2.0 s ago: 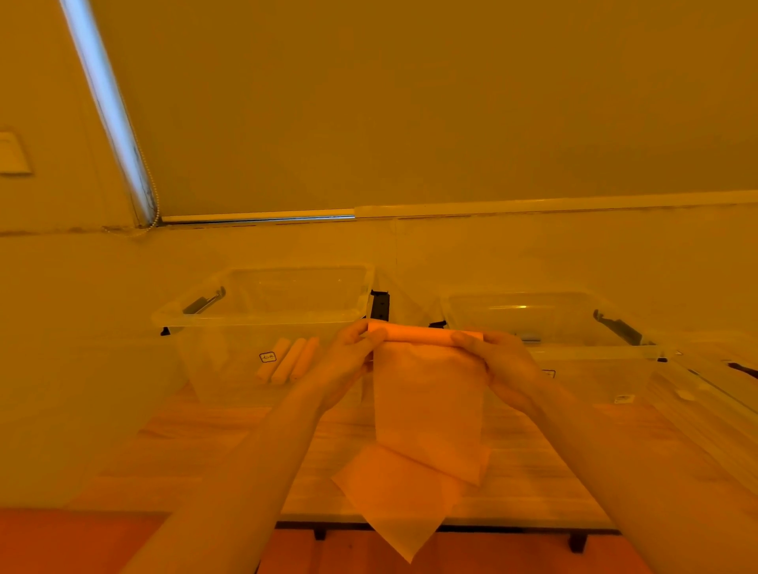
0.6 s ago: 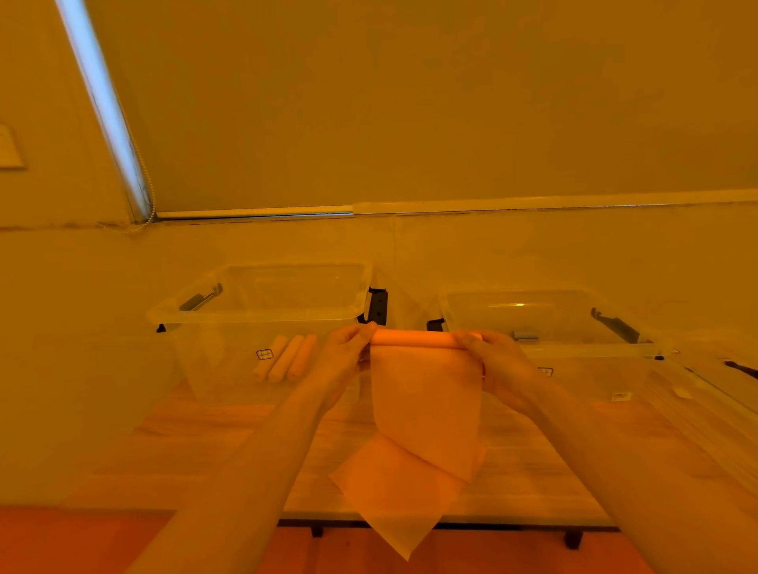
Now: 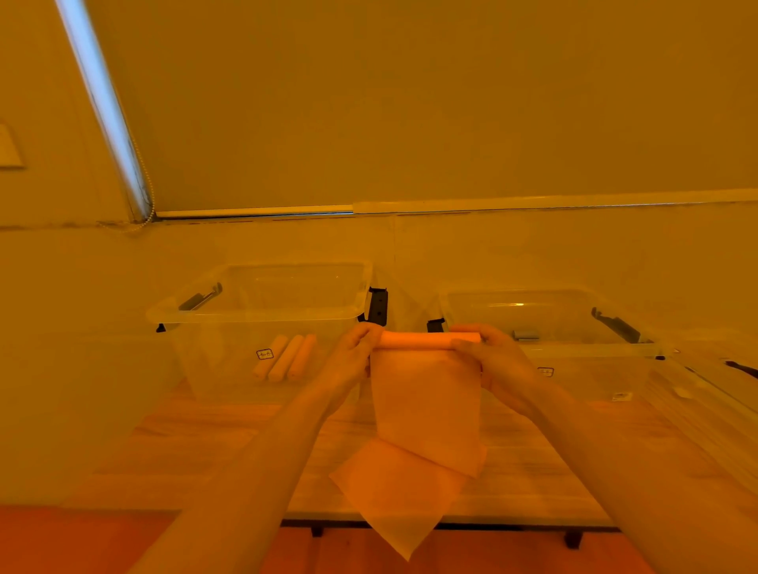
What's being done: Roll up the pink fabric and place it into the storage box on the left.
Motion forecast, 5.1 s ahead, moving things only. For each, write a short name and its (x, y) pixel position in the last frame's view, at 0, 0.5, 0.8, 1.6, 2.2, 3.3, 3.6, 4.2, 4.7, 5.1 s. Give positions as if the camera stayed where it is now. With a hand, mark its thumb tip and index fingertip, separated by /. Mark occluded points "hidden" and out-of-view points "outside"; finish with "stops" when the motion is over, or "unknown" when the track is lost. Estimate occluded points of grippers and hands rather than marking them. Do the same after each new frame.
left hand: (378, 328)/(390, 328) (384, 338)/(392, 324) (386, 346)/(392, 335) (393, 355)/(393, 336) (390, 353)/(396, 342) (393, 340)/(388, 326) (394, 346)/(401, 335) (396, 341)/(385, 321) (399, 349)/(405, 337) (401, 344)/(394, 333)
right hand: (452, 342)/(449, 329) (454, 342)/(453, 331) (450, 347)/(449, 337) (450, 354)/(448, 343) (450, 358)/(446, 344) (452, 347)/(449, 331) (453, 350)/(450, 332) (449, 344)/(447, 333) (448, 344)/(447, 346) (451, 345)/(452, 335)

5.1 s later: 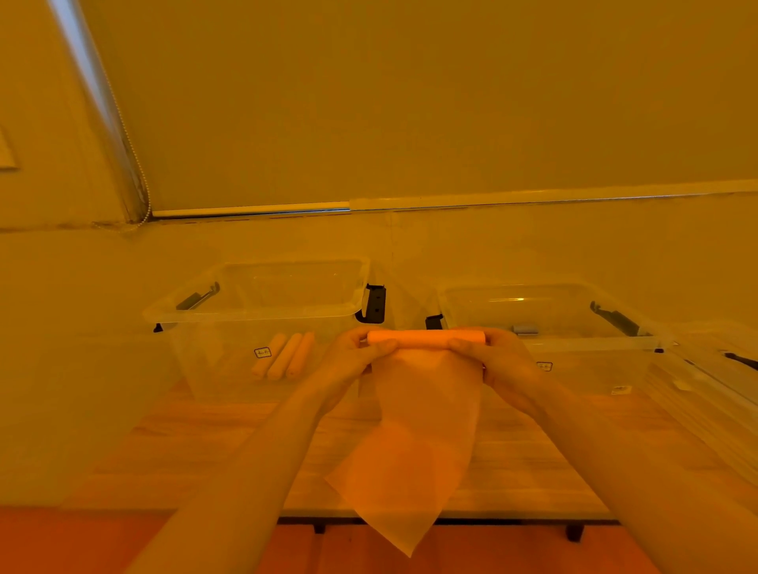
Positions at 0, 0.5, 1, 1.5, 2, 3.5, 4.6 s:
left hand: (398, 340)/(392, 330) (391, 335)/(387, 325) (388, 332)/(387, 323) (388, 334)/(386, 321) (385, 348)/(382, 329) (392, 347)/(394, 332) (404, 355)/(400, 332)
right hand: (448, 341)/(449, 330) (451, 340)/(447, 338) (452, 333)/(449, 334) (451, 340)/(449, 338) (455, 341)/(455, 325) (449, 347)/(440, 347) (447, 349)/(446, 338)

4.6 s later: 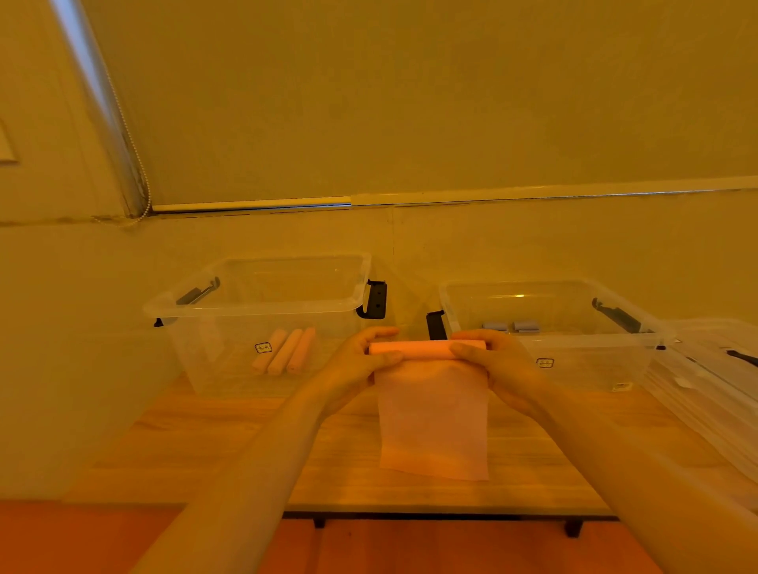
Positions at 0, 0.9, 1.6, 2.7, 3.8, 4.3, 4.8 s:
pink fabric: (431, 402) (425, 393) (418, 397) (429, 387) (426, 375) (424, 363) (425, 362)
left hand: (406, 351)/(402, 328) (402, 342)/(398, 331) (396, 344)/(401, 338) (404, 353)/(402, 346) (399, 359)/(403, 355) (399, 357)/(403, 348) (402, 368)/(405, 353)

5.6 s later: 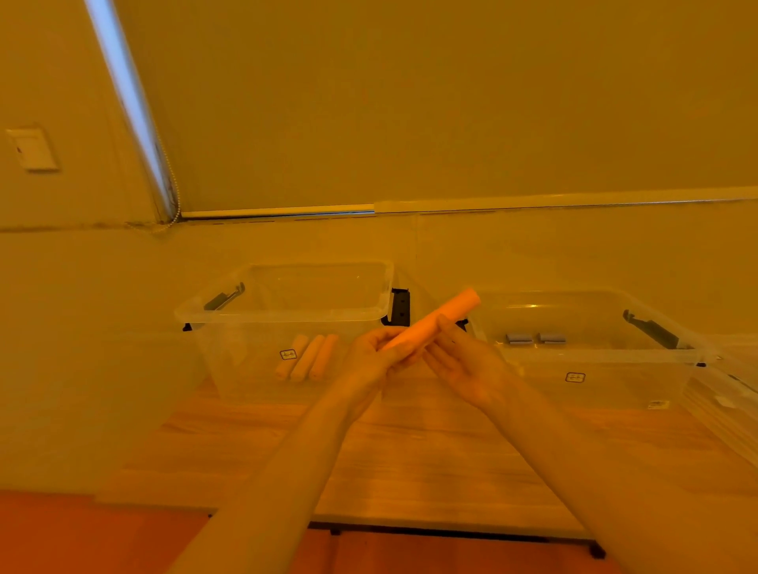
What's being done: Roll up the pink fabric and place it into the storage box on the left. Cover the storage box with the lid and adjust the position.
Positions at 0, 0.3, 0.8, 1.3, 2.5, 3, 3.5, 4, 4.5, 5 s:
pink fabric: (431, 324) (414, 318) (391, 303) (339, 260) (342, 342) (338, 350) (334, 358) stops
left hand: (419, 343)/(413, 329) (399, 339)/(396, 325) (368, 321)/(370, 309) (317, 272)/(320, 254) (283, 295)/(291, 281) unknown
right hand: (434, 319)/(425, 320) (414, 314)/(414, 310) (386, 297)/(384, 290) (330, 254)/(339, 249) (326, 335)/(332, 334) unknown

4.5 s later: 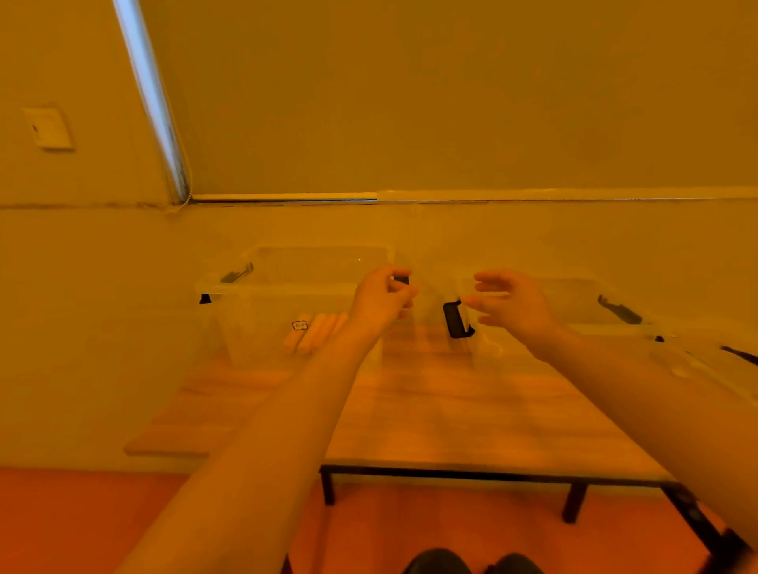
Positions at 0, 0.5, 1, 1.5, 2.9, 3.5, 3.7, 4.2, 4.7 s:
clear lid with black handle: (725, 363) (725, 363) (725, 363) (725, 363) (725, 363) outside outside outside (748, 298)
left hand: (412, 288)/(409, 272) (446, 280)/(442, 268) (485, 240)/(481, 234) (555, 188)/(555, 184) (725, 282)/(721, 277) (716, 301)/(713, 295) (720, 301)/(716, 291) (732, 282)/(729, 271) (634, 240)/(635, 229)
right hand: (464, 297)/(473, 274) (497, 287)/(507, 264) (531, 245)/(536, 231) (594, 200)/(603, 191) outside outside outside outside outside

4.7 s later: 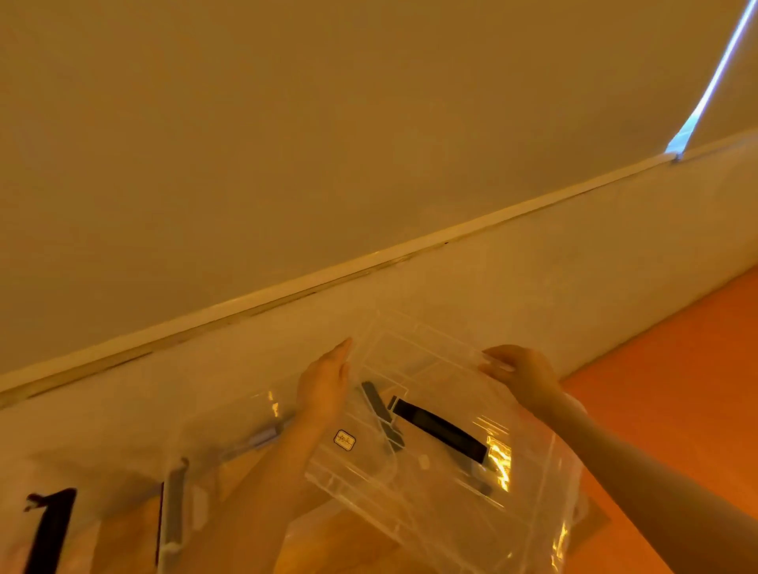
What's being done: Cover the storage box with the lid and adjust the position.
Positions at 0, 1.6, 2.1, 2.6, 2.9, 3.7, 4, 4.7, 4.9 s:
clear lid with black handle: (443, 443) hidden outside outside outside outside outside outside outside

